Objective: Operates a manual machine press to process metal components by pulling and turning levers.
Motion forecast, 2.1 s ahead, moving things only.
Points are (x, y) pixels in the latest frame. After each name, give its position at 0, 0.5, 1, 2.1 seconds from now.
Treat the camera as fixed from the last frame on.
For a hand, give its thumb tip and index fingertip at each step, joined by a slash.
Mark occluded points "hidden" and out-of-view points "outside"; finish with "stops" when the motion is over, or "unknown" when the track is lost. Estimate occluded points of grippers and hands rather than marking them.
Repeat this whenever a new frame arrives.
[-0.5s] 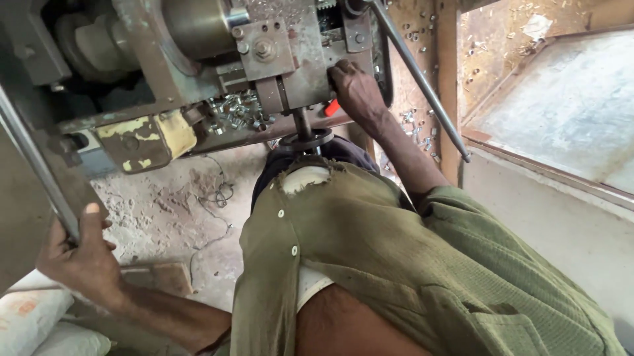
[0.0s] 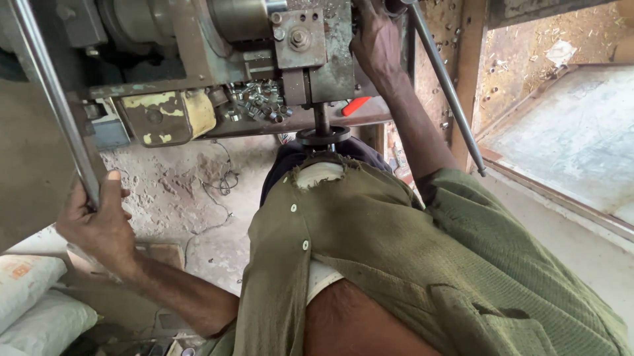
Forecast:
long steel lever bar: (55, 99) (65, 104) (71, 113) (71, 148)
left hand: (115, 179)/(96, 163) (116, 176)/(99, 165) (116, 177)/(93, 166) (107, 199)/(81, 198)
right hand: (362, 20)/outside (344, 9)/outside outside (376, 90)/(372, 91)

